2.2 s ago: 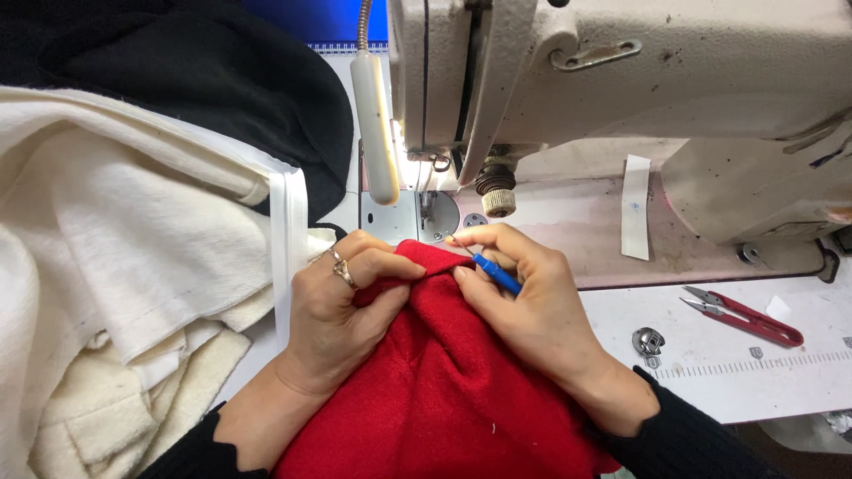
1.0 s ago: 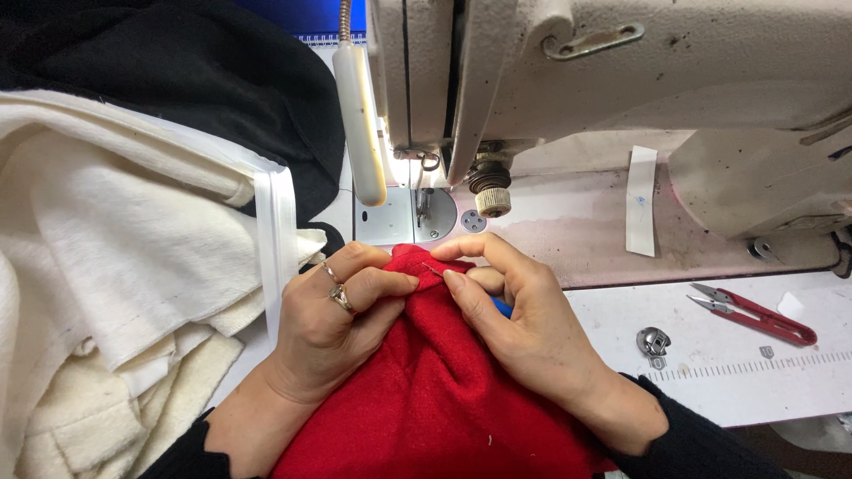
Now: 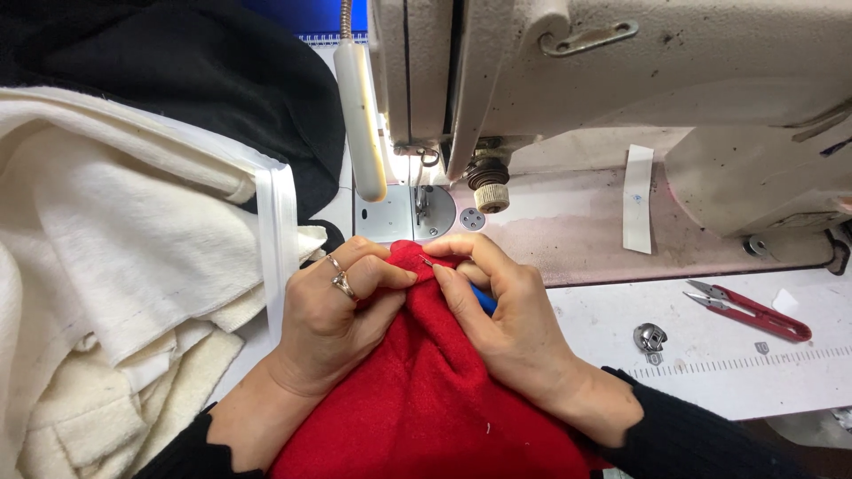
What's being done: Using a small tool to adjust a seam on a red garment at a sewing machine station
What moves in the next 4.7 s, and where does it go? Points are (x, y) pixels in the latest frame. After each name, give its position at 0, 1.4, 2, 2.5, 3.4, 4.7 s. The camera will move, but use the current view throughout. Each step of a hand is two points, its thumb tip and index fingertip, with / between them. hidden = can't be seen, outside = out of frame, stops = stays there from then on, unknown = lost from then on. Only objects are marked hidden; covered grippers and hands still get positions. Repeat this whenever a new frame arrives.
red garment: (429, 378) (428, 378) (429, 379) (443, 389) (441, 415) outside
blue seam ripper: (475, 293) (478, 290) (483, 289) (501, 258) (485, 275) (756, 468)
left hand: (406, 274)/(405, 280) (401, 274)/(406, 279) (401, 273)/(406, 278) (418, 289)/(414, 292) (417, 311)/(412, 310) outside
right hand: (437, 272)/(427, 260) (443, 267)/(421, 256) (446, 258)/(422, 254) (448, 271)/(443, 254) (455, 274)/(457, 286) outside

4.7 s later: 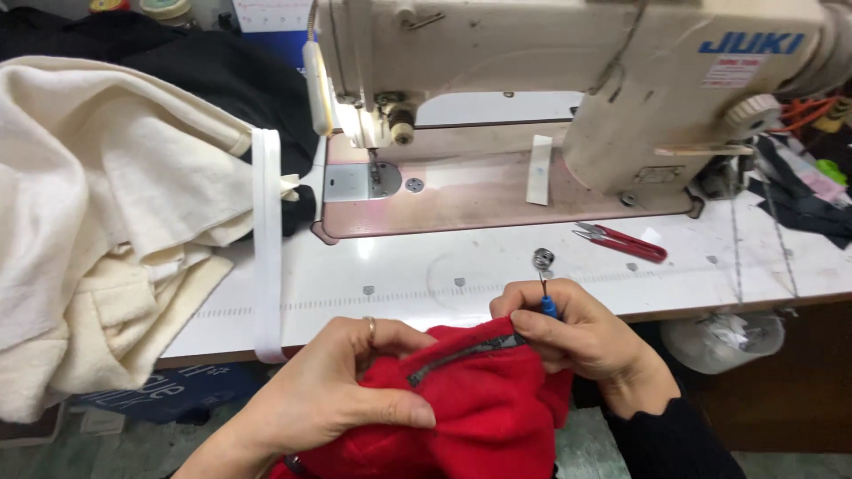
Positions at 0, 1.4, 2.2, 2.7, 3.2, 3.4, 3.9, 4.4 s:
red garment: (459, 406) (597, 413) (599, 412) (591, 402) stops
blue seam ripper: (549, 305) (737, 404) (775, 409) (787, 375) (688, 398) (681, 397) (676, 395) (678, 391)
left hand: (433, 412)/(445, 358) (607, 403)/(620, 388) (592, 407)/(634, 384) (577, 404)/(612, 387) (571, 410)/(624, 385) stops
right hand: (513, 316)/(506, 335) (692, 374)/(648, 389) (712, 381)/(672, 365) (749, 334)/(731, 308) (651, 380)/(632, 350) (644, 380)/(627, 352) (639, 376)/(625, 353) (644, 366)/(624, 351)

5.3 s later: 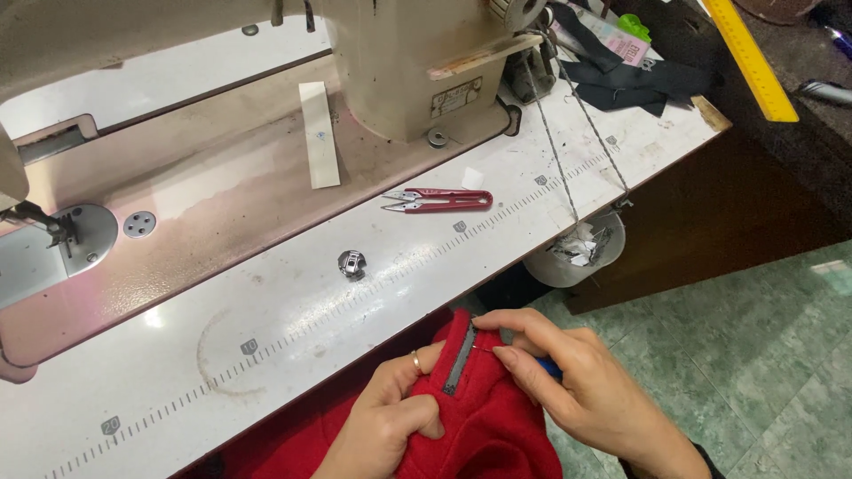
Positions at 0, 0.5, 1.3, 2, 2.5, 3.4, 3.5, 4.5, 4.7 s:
red garment: (455, 412) (455, 412) (466, 416) (466, 428) (461, 422) stops
blue seam ripper: (541, 362) (540, 358) (559, 349) (514, 382) (513, 381) (509, 367) (531, 352) (538, 389) (557, 373)
left hand: (440, 431)/(492, 371) (440, 431)/(482, 385) (453, 414)/(476, 332) (454, 389)/(485, 343) (470, 357)/(456, 373) (457, 341)/(448, 373) (443, 332)/(426, 367) (449, 346)/(440, 378) (449, 346)/(440, 378)
right hand: (502, 352)/(476, 327) (498, 350)/(473, 325) (528, 345)/(524, 372) (499, 382)/(499, 370) (481, 386)/(496, 393) (461, 369)/(514, 384) (481, 351)/(536, 373) (488, 386)/(484, 388) (501, 380)/(511, 389)

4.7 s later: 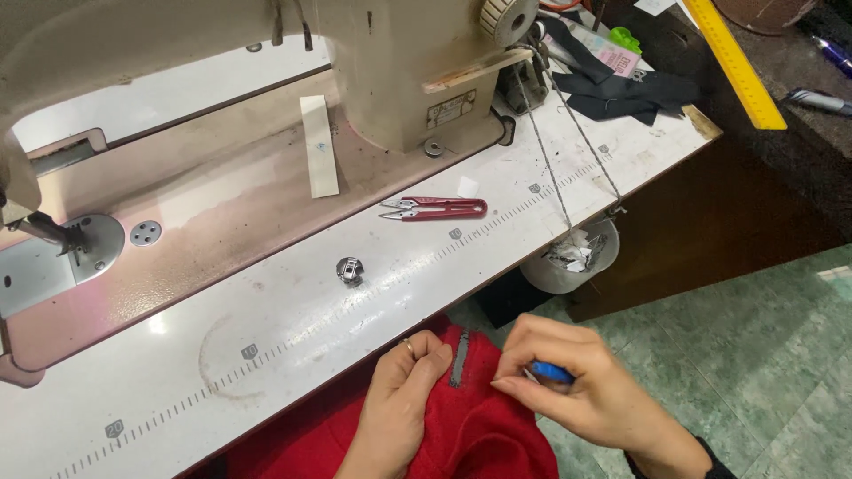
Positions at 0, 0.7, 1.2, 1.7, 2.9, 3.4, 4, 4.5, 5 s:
red garment: (455, 426) (460, 421) (468, 422) (473, 420) (470, 414) stops
blue seam ripper: (549, 373) (592, 327) (585, 365) (589, 346) (575, 337) (541, 371) (551, 348) (542, 366) (547, 356)
left hand: (445, 349)/(436, 381) (449, 377)/(440, 404) (455, 416)/(441, 427) (462, 422)/(443, 432) (459, 378)/(452, 403) stops
right hand: (493, 380)/(504, 389) (552, 328)/(541, 328) (527, 409)/(532, 377) (540, 365)/(551, 374) (537, 334)/(503, 318) (506, 372)/(493, 358) (518, 343)/(494, 339) (508, 368)/(497, 360) (518, 353)/(505, 350)

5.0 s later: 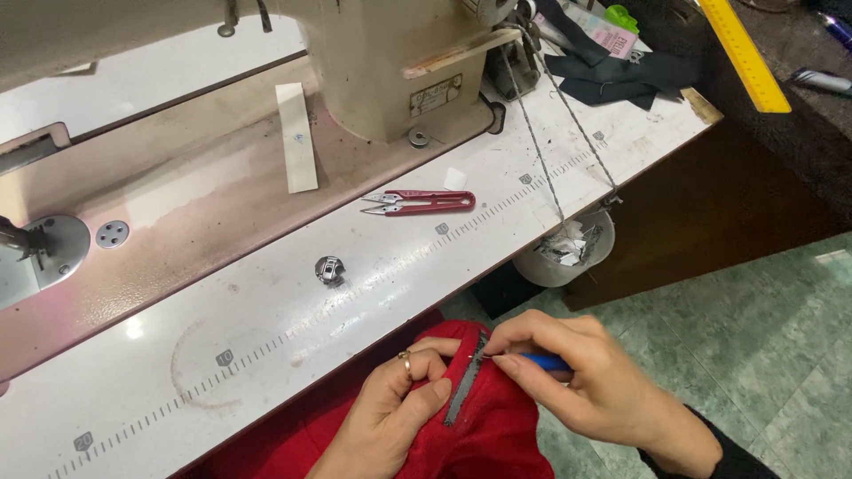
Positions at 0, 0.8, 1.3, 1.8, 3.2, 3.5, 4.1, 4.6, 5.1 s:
blue seam ripper: (535, 361) (517, 383) (514, 383) (524, 381) (512, 377) (553, 342) (557, 343) (544, 358) (544, 343)
left hand: (447, 381)/(438, 406) (448, 380)/(444, 407) (445, 381)/(445, 404) (447, 379)/(440, 406) (451, 369)/(443, 395) (441, 372)/(435, 398) (448, 389)/(433, 406) (452, 393)/(437, 411) (457, 402)/(435, 416)
right hand: (504, 358)/(491, 354) (492, 385)/(491, 386) (486, 387)/(486, 386) (489, 383)/(469, 358) (457, 387)/(526, 396) (499, 358)/(562, 370) (517, 374)/(497, 339) (500, 406)/(496, 369) (513, 352)/(520, 369)

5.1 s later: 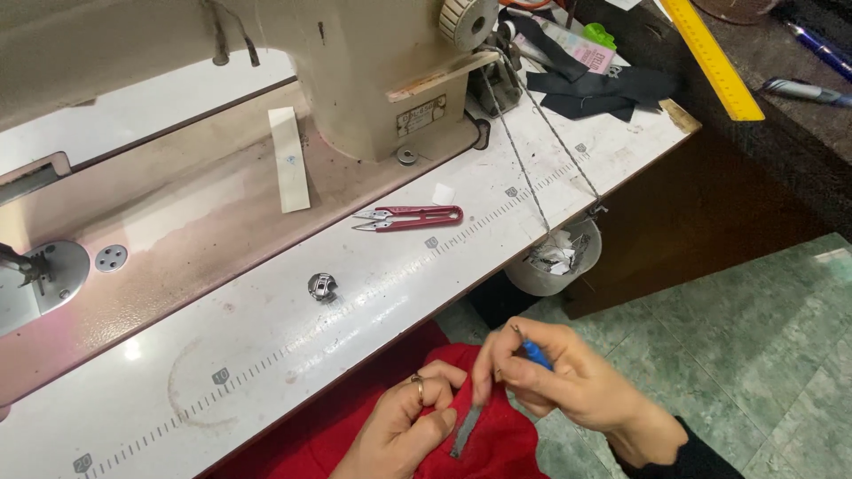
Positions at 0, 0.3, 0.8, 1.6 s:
red garment: (459, 432) (445, 430) (440, 423) (438, 414)
blue seam ripper: (532, 351) (547, 306) (634, 215) (690, 119)
left hand: (452, 412)/(431, 427) (438, 449)/(418, 459) (428, 437)/(411, 446) (423, 428)/(403, 438)
right hand: (503, 361)/(511, 377) (511, 310)/(516, 318) (594, 221)/(593, 233) (662, 102)/(627, 161)

